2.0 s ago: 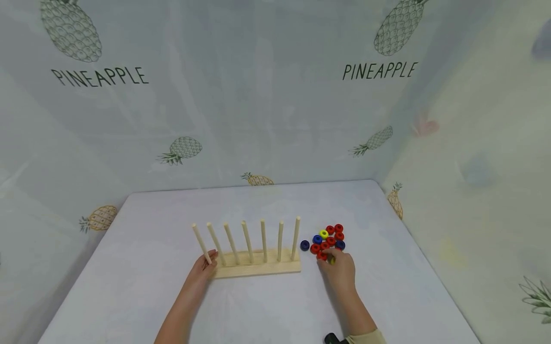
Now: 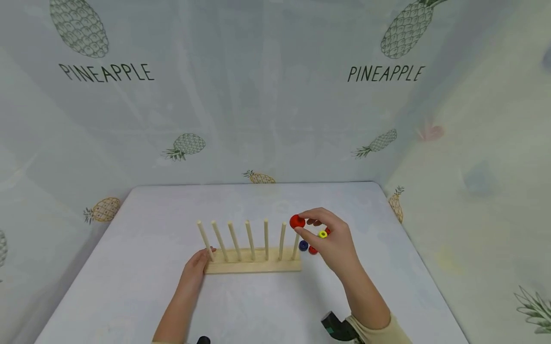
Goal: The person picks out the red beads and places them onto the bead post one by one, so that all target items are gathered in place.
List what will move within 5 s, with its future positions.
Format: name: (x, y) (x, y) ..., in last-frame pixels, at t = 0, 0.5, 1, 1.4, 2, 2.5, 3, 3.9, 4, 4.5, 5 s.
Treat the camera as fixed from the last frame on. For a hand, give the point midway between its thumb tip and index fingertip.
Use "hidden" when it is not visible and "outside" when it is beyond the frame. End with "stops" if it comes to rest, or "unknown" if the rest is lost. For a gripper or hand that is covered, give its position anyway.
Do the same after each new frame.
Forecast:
red bead: (297, 222) (274, 217) (253, 215) (248, 215) (245, 217) (246, 217) (245, 220) (247, 232) (257, 251) stops
right hand: (299, 227) (274, 221) (254, 219) (249, 219) (245, 223) (246, 224) (245, 226) (244, 228) (244, 226) (258, 228) (284, 231)

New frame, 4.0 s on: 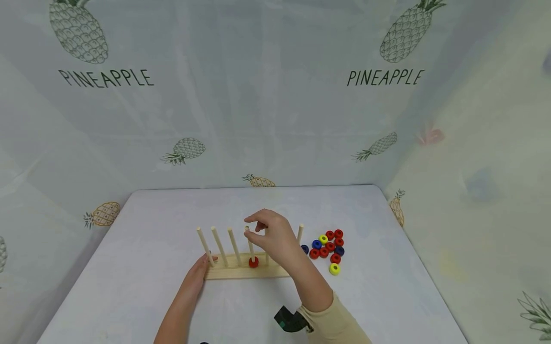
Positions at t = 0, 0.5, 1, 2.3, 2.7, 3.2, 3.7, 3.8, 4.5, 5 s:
wooden base with seven posts: (254, 267) (254, 267) (254, 267) (255, 266) (255, 263) (256, 253) (258, 248) stops
left hand: (210, 261) (211, 260) (216, 267) (217, 270) (217, 267) (220, 259) (223, 251) (224, 250) (225, 247) (228, 243)
right hand: (244, 231) (258, 233) (285, 236) (323, 253) (321, 255) (318, 256) stops

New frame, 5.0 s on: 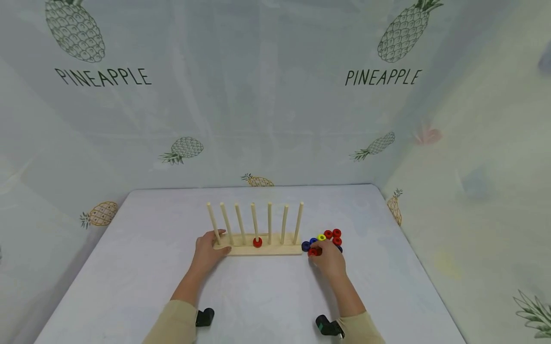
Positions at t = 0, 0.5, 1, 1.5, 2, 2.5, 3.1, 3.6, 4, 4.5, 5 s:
red bead: (313, 252) (313, 251) (313, 250) (308, 245) (300, 243) (293, 230) (280, 216) (268, 207) (261, 205) (252, 202) (252, 202)
right hand: (313, 256) (313, 257) (313, 256) (307, 250) (299, 245) (292, 233) (279, 219) (266, 210) (259, 207) (250, 205) (250, 204)

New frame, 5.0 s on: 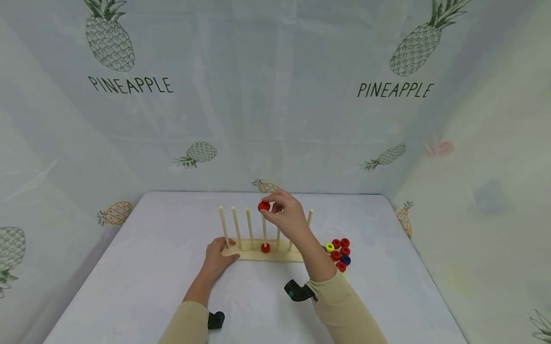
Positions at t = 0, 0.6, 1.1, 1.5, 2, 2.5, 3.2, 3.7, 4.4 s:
red bead: (263, 206) (263, 207) (262, 208) (263, 209) (265, 244) stops
right hand: (262, 208) (262, 210) (261, 211) (260, 212) (260, 211) (270, 208) (288, 223) (298, 238) (320, 248)

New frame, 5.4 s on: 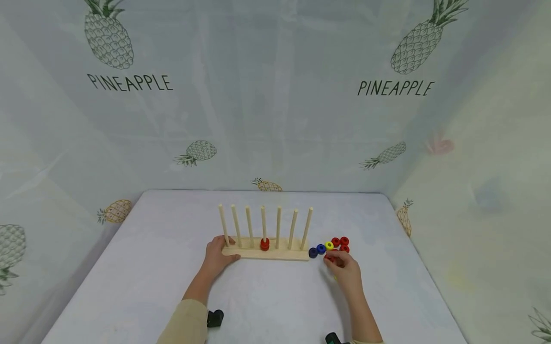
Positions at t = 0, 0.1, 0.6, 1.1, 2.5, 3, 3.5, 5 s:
red bead: (329, 258) (329, 258) (329, 258) (329, 257) (326, 260) (317, 257) (306, 260) (286, 234)
right hand: (329, 261) (329, 261) (331, 262) (332, 262) (329, 264) (318, 261) (306, 262) (283, 235)

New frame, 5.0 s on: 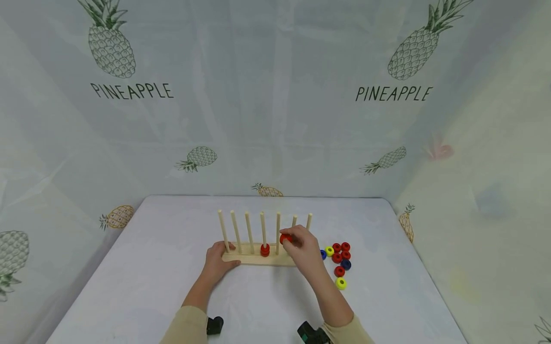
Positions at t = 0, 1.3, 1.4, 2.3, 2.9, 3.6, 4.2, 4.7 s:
red bead: (285, 239) (270, 213) (269, 212) (263, 203) (264, 207) (263, 209) stops
right hand: (282, 240) (265, 215) (264, 215) (260, 206) (261, 210) (259, 213) stops

